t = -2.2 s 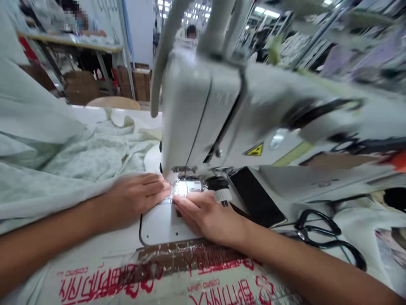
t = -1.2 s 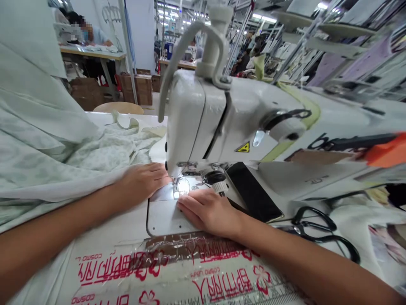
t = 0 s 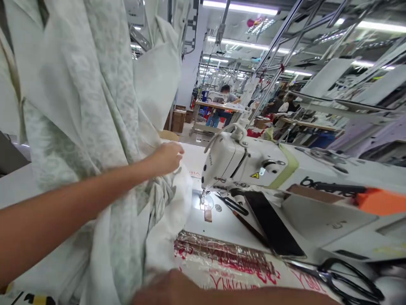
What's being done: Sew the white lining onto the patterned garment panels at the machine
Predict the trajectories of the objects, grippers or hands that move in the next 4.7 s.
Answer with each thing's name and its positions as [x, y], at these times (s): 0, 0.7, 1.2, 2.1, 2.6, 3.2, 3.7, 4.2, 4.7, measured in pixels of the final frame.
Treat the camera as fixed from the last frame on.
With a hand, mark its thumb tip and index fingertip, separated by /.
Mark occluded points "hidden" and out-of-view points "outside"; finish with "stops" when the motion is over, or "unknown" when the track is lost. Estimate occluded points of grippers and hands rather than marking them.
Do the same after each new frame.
pale green patterned garment with white lining: [117, 182] [116, 179] [114, 176] [124, 175] [118, 170] [118, 172] [116, 183] [119, 183] [123, 184]

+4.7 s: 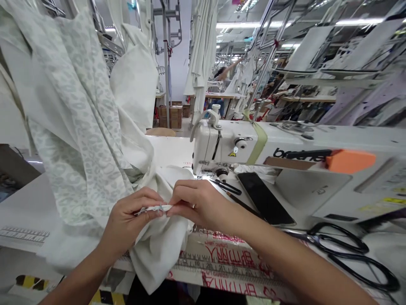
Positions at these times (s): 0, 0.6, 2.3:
pale green patterned garment with white lining: [114, 174] [114, 175] [141, 190]
large black-handled scissors: [327, 242] [327, 242] [345, 253]
left hand: [162, 208]/[169, 209] [155, 204]/[156, 209] [180, 214]/[174, 211]
right hand: [165, 213]/[174, 211] [164, 207]/[162, 208] [384, 271]/[330, 234]

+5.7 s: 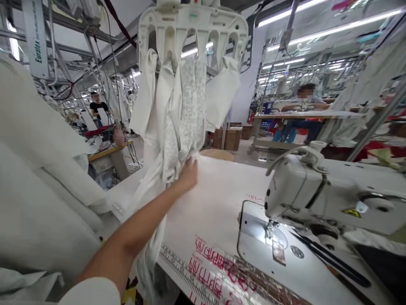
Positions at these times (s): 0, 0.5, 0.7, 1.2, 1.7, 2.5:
pale green patterned garment panels: hidden [117, 167] [117, 167] [179, 183] [172, 191] [171, 192]

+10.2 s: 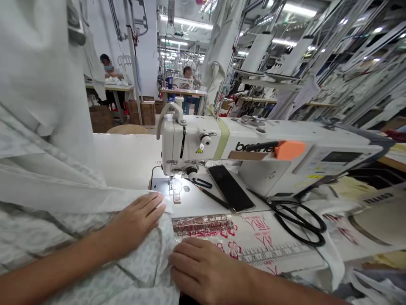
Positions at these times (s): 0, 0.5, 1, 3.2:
pale green patterned garment panels: [89, 233] [111, 219] [117, 215] hidden
white lining piece: [32, 76] hidden hidden [43, 228]
left hand: [160, 218]/[169, 208] [166, 208]/[173, 198] [169, 202]/[174, 192] unknown
right hand: [175, 277]/[178, 276] [177, 229]/[174, 228] [181, 221]/[176, 221] unknown

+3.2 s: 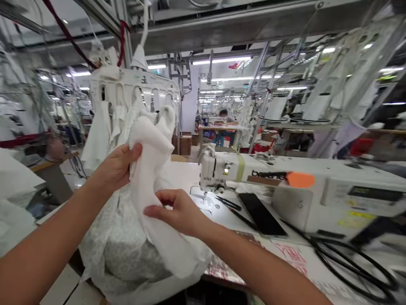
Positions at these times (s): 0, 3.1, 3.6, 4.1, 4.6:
pale green patterned garment panels: [121, 233] [180, 194] [169, 202] [171, 204] [170, 205]
white lining piece: [155, 195] [263, 263] [219, 264] [221, 276] [223, 277]
right hand: [143, 213]/[148, 208] [206, 206]/[210, 212] [209, 209]/[208, 212] [215, 208]/[213, 210] [211, 203]/[213, 207]

